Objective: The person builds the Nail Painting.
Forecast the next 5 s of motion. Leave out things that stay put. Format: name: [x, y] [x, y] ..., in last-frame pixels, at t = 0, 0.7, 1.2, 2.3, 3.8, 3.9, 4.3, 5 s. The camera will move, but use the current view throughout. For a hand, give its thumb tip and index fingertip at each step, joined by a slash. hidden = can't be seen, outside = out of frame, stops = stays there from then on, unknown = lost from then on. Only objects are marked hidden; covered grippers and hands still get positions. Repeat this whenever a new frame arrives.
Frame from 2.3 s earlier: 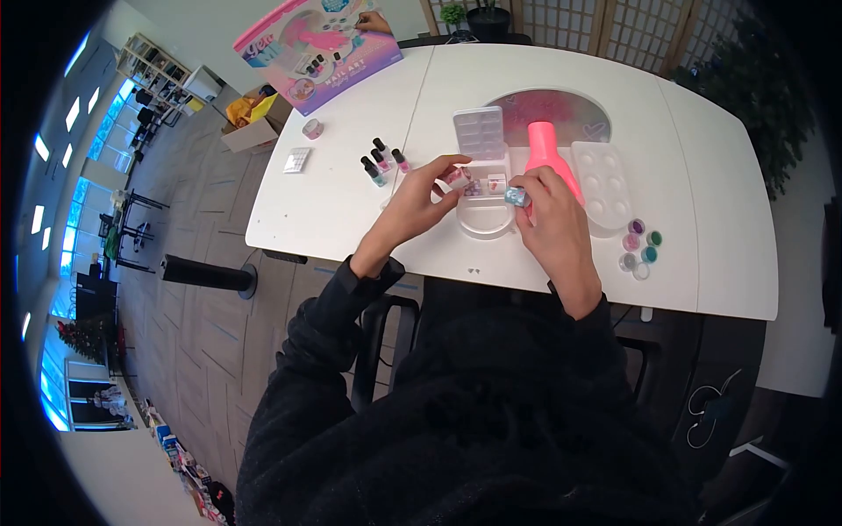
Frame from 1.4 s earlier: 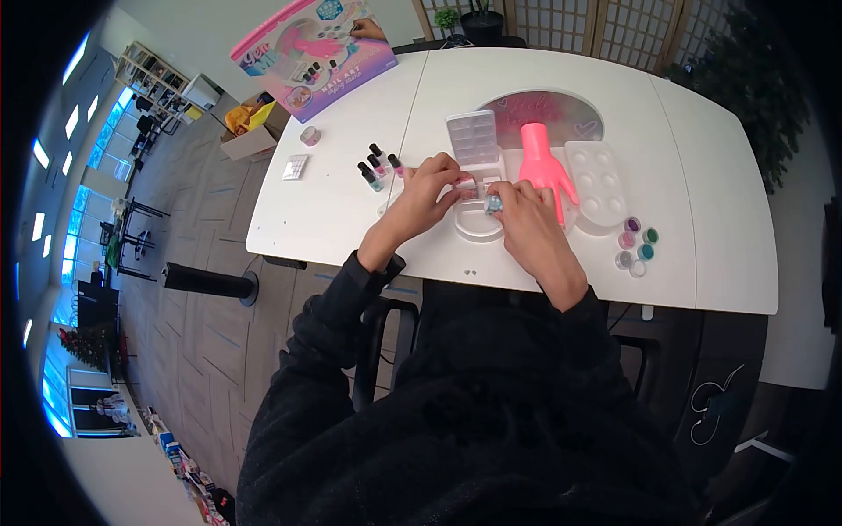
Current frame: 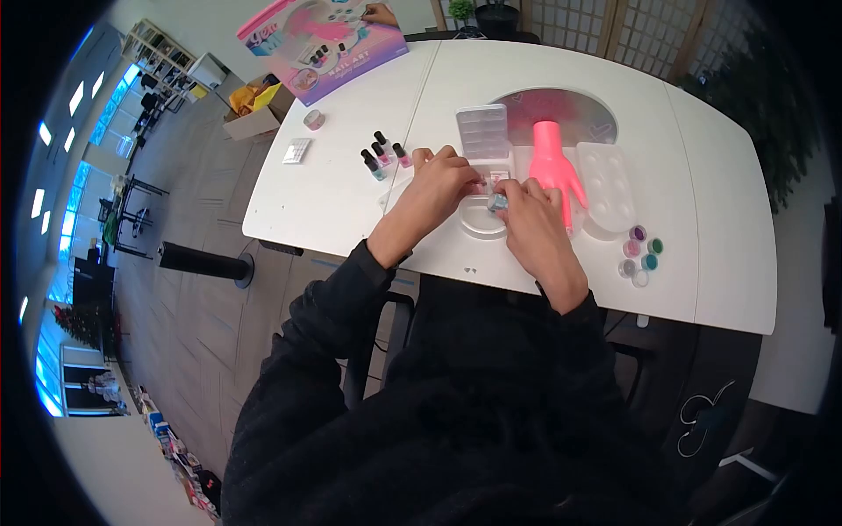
small jar of blue beads: [497, 203] [499, 184] [504, 177] [496, 174] [499, 188] stops
left hand: [472, 187]/[475, 180] [475, 185]/[477, 180] [490, 188]/[501, 156] [495, 181]/[493, 160] [495, 187]/[499, 176] [495, 188]/[499, 177] [497, 186]/[506, 183] [483, 191]/[482, 165]
right hand: [505, 209]/[501, 189] [513, 188]/[503, 171] [513, 183]/[506, 162] [519, 209]/[501, 189] [530, 213]/[510, 172] [530, 213]/[510, 172] [530, 202]/[516, 168] [531, 200]/[517, 170]

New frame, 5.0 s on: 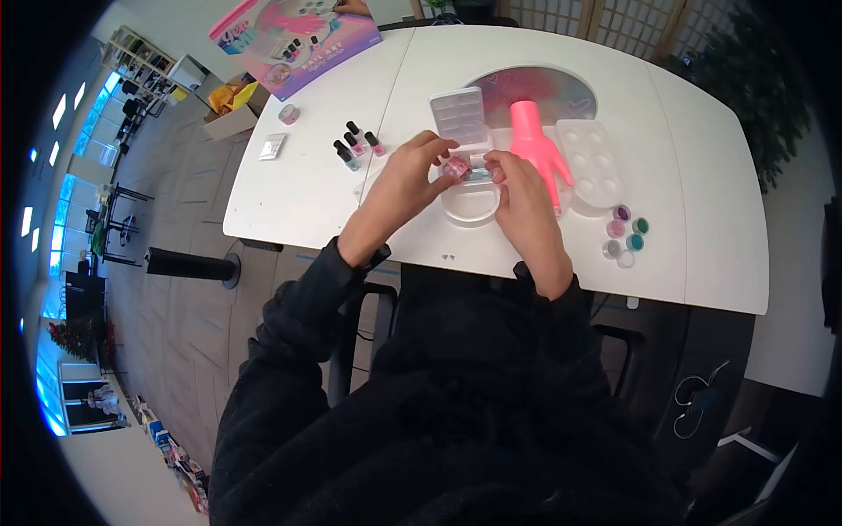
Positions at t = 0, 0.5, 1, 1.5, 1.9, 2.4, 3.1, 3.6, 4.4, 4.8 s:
small jar of pink beads: [457, 168] [435, 165] [440, 174] [445, 173] [448, 174] [446, 170] [452, 172] [451, 175] hidden hidden
left hand: [457, 175]/[455, 149] [445, 168]/[438, 148] [445, 178]/[455, 162] [452, 169]/[455, 157] [451, 179]/[454, 164] [452, 170]/[453, 158] [453, 170]/[455, 164] [456, 183]/[459, 172] [456, 199]/[466, 172] [454, 196]/[463, 168]
right hand: [507, 183]/[491, 152] [500, 192]/[473, 158] [494, 192]/[469, 164] [488, 199]/[464, 144] [485, 197]/[467, 147] [489, 198]/[460, 150] [485, 187]/[465, 152] [491, 190]/[479, 172] [483, 188]/[474, 161] [486, 188]/[476, 159]

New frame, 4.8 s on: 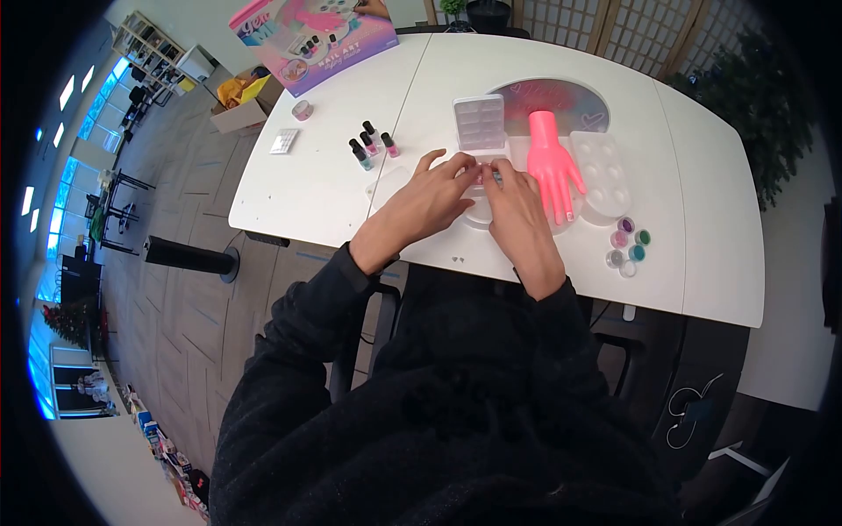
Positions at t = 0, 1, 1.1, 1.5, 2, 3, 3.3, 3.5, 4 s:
clear plastic compartment lid: [391, 183] [401, 183] [403, 184] [442, 176] [490, 165] [478, 158] stops
left hand: [467, 201]/[478, 173] [394, 202]/[392, 179] [397, 202]/[396, 179] [445, 186]/[446, 152] [481, 178]/[488, 151] [388, 132]/[392, 118] [357, 119]/[358, 105] [352, 136]/[345, 125] [350, 136]/[350, 130]
right hand: [499, 194]/[491, 166] [503, 191]/[500, 172] [505, 194]/[500, 172] [534, 196]/[520, 164] [553, 198]/[550, 171] [537, 198]/[538, 170] stops

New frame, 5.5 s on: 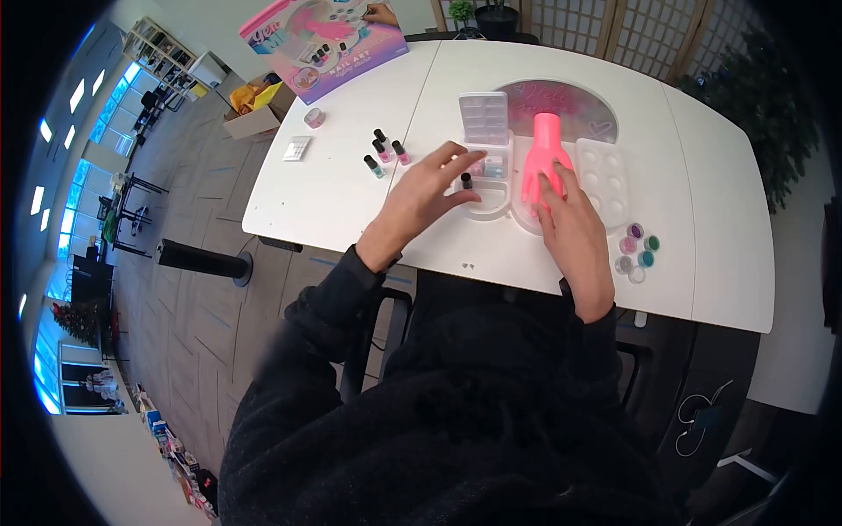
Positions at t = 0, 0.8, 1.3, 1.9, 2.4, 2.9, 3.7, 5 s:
teal nail polish bottle: [374, 167] [374, 167] [374, 167] [374, 167] [374, 167] [374, 167] [374, 167] [472, 194]
bright pink nail polish bottle: [400, 153] [462, 157] [477, 181] stops
pink nail polish bottle: [380, 151] [380, 151] [380, 151] [380, 151] [386, 152] [495, 179] [490, 185] [490, 185]
left hand: [475, 185]/[484, 160] [449, 156]/[453, 132] [478, 187]/[495, 162] [381, 141]/[381, 136] [387, 142]/[391, 136] [484, 176]/[498, 157] [382, 143]/[378, 123] [467, 198]/[474, 187]

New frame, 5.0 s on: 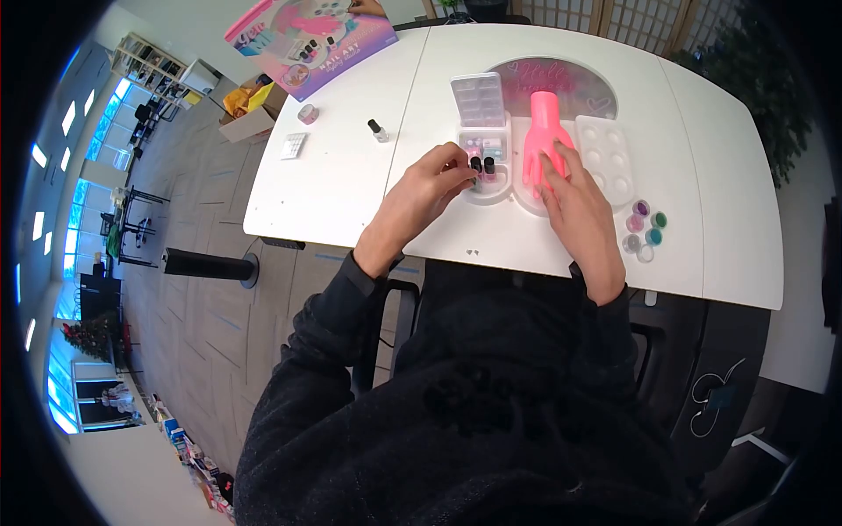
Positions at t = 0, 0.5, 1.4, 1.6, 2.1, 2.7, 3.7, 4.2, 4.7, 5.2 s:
pink nail polish bottle: [489, 168] [489, 168] [489, 168] [489, 168] [489, 168] [514, 159] [538, 166] [501, 181] [488, 176] [487, 176]
clear nail polish bottle: [378, 130] [378, 130] [454, 159] [464, 161] [459, 154] [468, 160] [494, 165] [481, 163] stops
left hand: [466, 183]/[473, 171] [374, 132]/[377, 111] [445, 155]/[447, 135] [455, 152]/[458, 137] [457, 142]/[461, 127] [464, 146]/[463, 131] [493, 170]/[495, 153] [464, 175]/[470, 145] [465, 171]/[464, 163] [486, 183]/[475, 169]
right hand: [547, 184]/[544, 154] [545, 183]/[544, 155] [544, 184]/[543, 155] [544, 184]/[543, 155] [521, 166]/[522, 137] [516, 161]/[520, 147] [540, 162]/[546, 141] [502, 181]/[504, 163] [492, 180]/[489, 159] [507, 180]/[497, 140]

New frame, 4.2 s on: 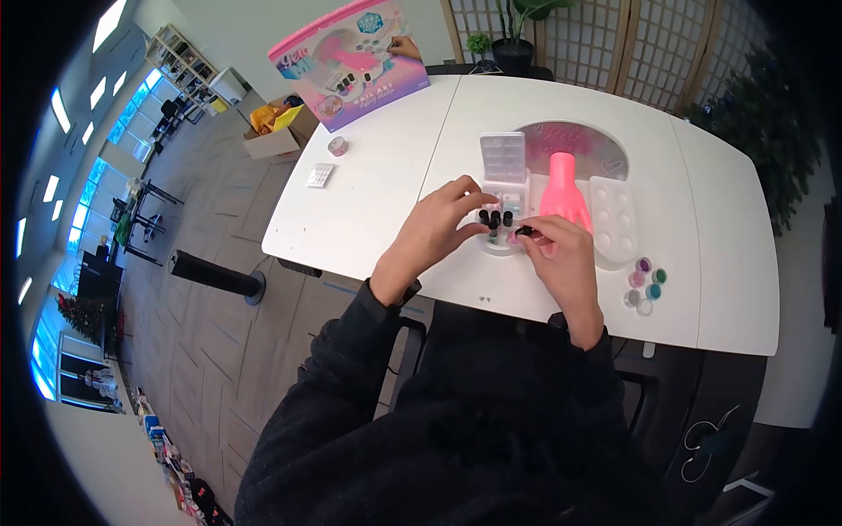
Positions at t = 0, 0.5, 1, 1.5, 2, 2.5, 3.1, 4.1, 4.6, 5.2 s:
pink nail polish bottle: [518, 235] [506, 229] [506, 229] [501, 229] stops
purple glitter pot: [643, 264] [643, 264] [643, 264] [646, 259] [648, 253] [649, 228] [605, 200] stops
left hand: [486, 227]/[494, 200] [487, 223]/[487, 215] [505, 236]/[496, 223] [539, 270]/[532, 253] [577, 241]/[586, 210] [569, 229]/[579, 207] [564, 222]/[573, 217] [571, 220]/[575, 216] [561, 221]/[565, 220] [568, 221]/[575, 217]
right hand: [520, 236]/[523, 219] [510, 233]/[509, 213] [523, 234]/[518, 197] [647, 257]/[654, 249] [643, 262]/[652, 246] [648, 234]/[657, 218] [612, 204]/[605, 190] [664, 277]/[673, 275] [655, 270]/[661, 250] [655, 270]/[658, 248]

